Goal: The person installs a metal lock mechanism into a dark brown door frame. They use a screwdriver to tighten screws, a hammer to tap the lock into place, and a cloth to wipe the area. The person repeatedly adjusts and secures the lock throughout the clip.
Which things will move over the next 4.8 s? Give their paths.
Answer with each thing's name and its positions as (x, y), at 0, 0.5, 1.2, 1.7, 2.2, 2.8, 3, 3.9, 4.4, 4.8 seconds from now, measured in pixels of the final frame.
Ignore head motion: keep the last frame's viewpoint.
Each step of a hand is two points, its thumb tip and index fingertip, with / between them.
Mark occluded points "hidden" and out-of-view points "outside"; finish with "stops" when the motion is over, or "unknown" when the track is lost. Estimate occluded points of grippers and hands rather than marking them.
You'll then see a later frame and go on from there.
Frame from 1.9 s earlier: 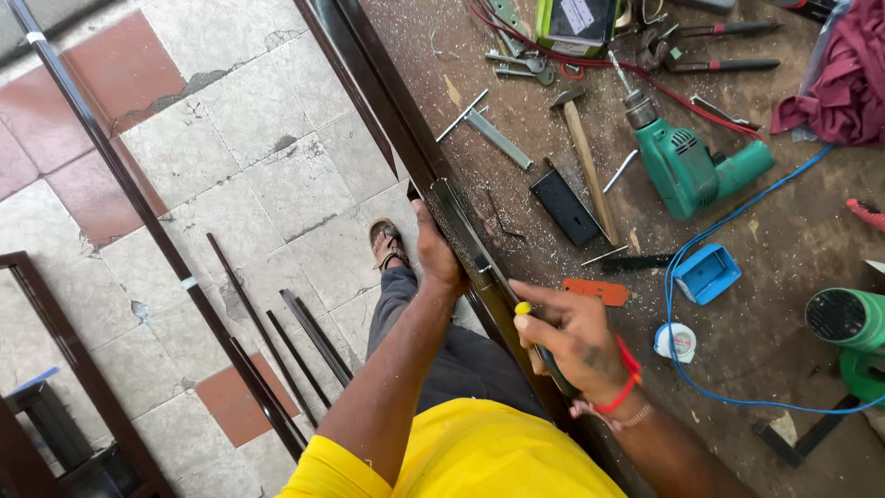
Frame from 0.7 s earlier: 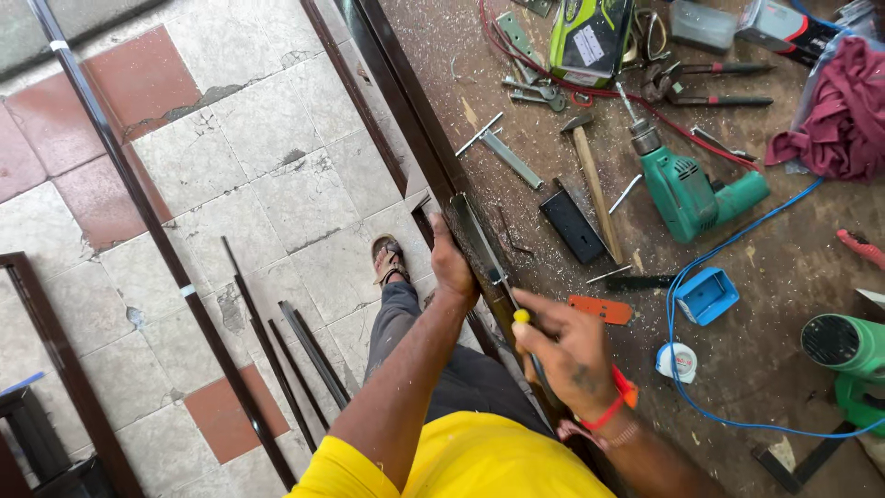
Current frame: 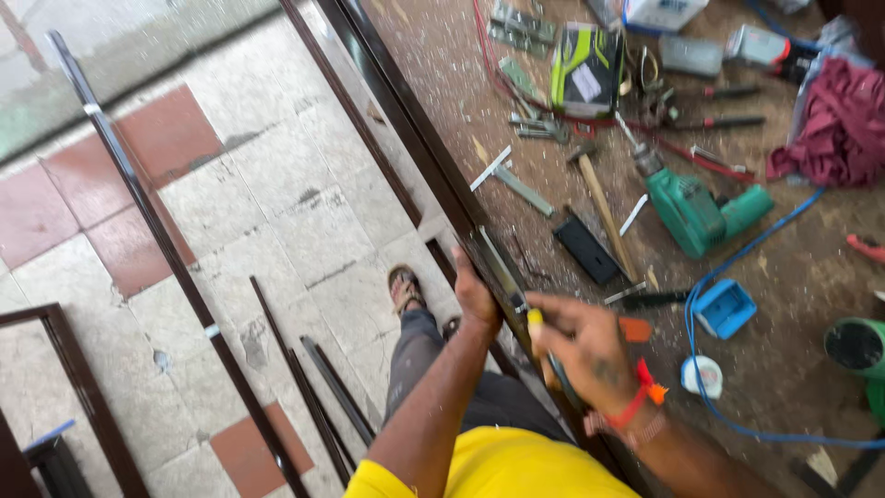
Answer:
metal file with yellow and black handle: (530, 308) (540, 309) (533, 323) (550, 347) (572, 376) (559, 360) (554, 349) (531, 321) (510, 293) (533, 323)
right hand: (541, 335)/(529, 306) (558, 327)/(533, 303) (553, 349)/(525, 319) (569, 378)/(543, 347) (561, 386)/(543, 347) (546, 369)/(528, 325) (542, 357)/(524, 315) (530, 336)/(512, 297) stops

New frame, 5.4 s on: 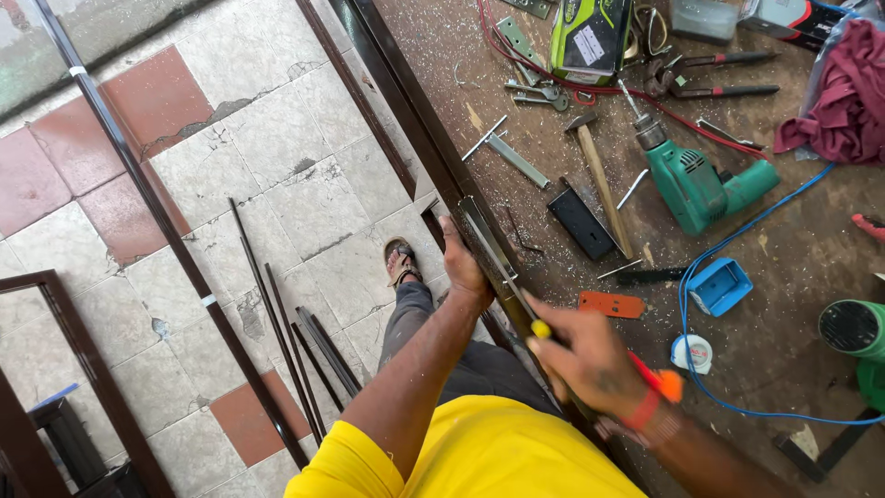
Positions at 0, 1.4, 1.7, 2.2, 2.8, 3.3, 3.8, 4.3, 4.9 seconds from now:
metal file with yellow and black handle: (532, 317) (553, 315) (623, 302) (574, 252) (568, 244) (568, 244) (576, 246) (584, 249) (624, 261)
left hand: (439, 220)/(487, 223) (438, 210)/(485, 211) (448, 212)/(491, 203) (484, 204)/(532, 202) (491, 197)/(540, 192) (361, 217)/(399, 181) (361, 223)/(357, 218) (468, 247)/(459, 232) (401, 309)/(390, 287)
right hand: (522, 329)/(508, 283) (566, 353)/(550, 301) (641, 355)/(618, 298) (599, 272)/(557, 245) (577, 259)/(538, 247) (385, 302)/(361, 236) (469, 236)/(459, 198) (601, 267)/(608, 245) (765, 128)/(790, 99)

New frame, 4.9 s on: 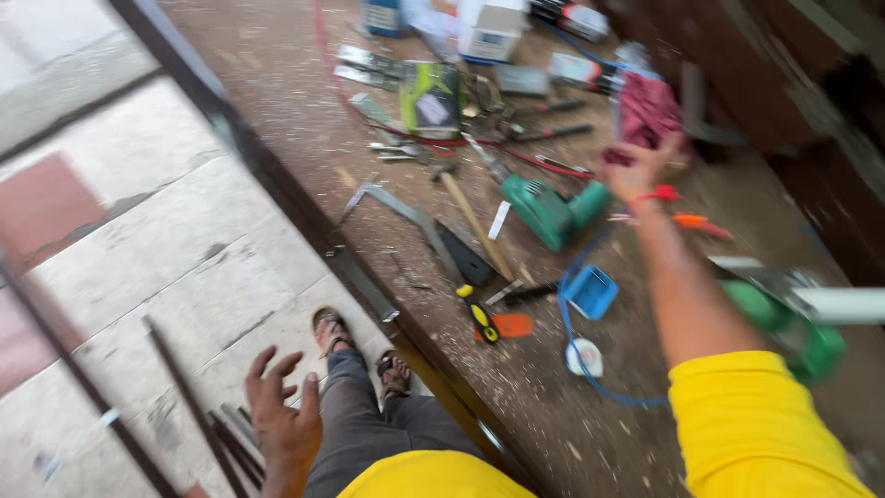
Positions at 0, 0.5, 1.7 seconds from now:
maroon cloth: (647, 118) (658, 124) (488, 229)
left hand: (309, 376)/(296, 356) (324, 347)/(319, 333) (472, 254)/(478, 260)
right hand: (597, 160)/(607, 137) (694, 93)/(702, 91) (486, 271)/(494, 230)

